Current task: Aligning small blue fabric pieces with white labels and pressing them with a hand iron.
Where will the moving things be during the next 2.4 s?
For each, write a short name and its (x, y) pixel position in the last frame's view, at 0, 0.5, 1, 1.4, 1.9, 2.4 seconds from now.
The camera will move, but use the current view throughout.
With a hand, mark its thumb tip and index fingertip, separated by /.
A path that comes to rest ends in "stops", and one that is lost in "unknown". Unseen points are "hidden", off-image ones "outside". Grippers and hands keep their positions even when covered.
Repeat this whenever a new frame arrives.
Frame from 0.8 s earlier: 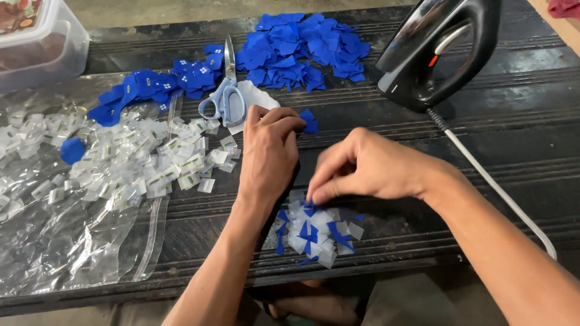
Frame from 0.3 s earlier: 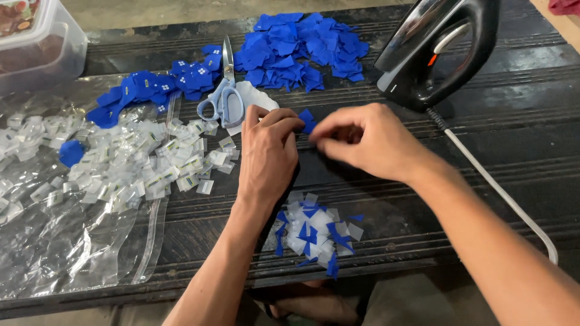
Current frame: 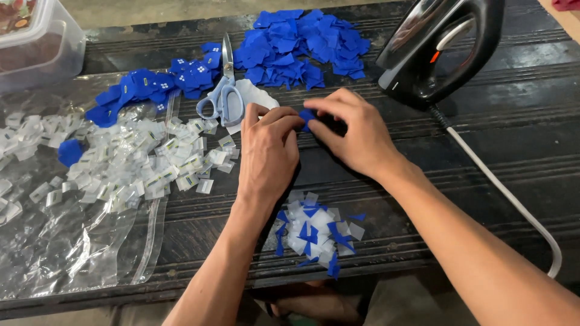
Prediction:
left hand: (286, 131)/(303, 127) (287, 136)/(304, 130) (288, 133)/(304, 129) (287, 136)/(302, 126) (289, 136)/(302, 126) (241, 144)/(238, 138)

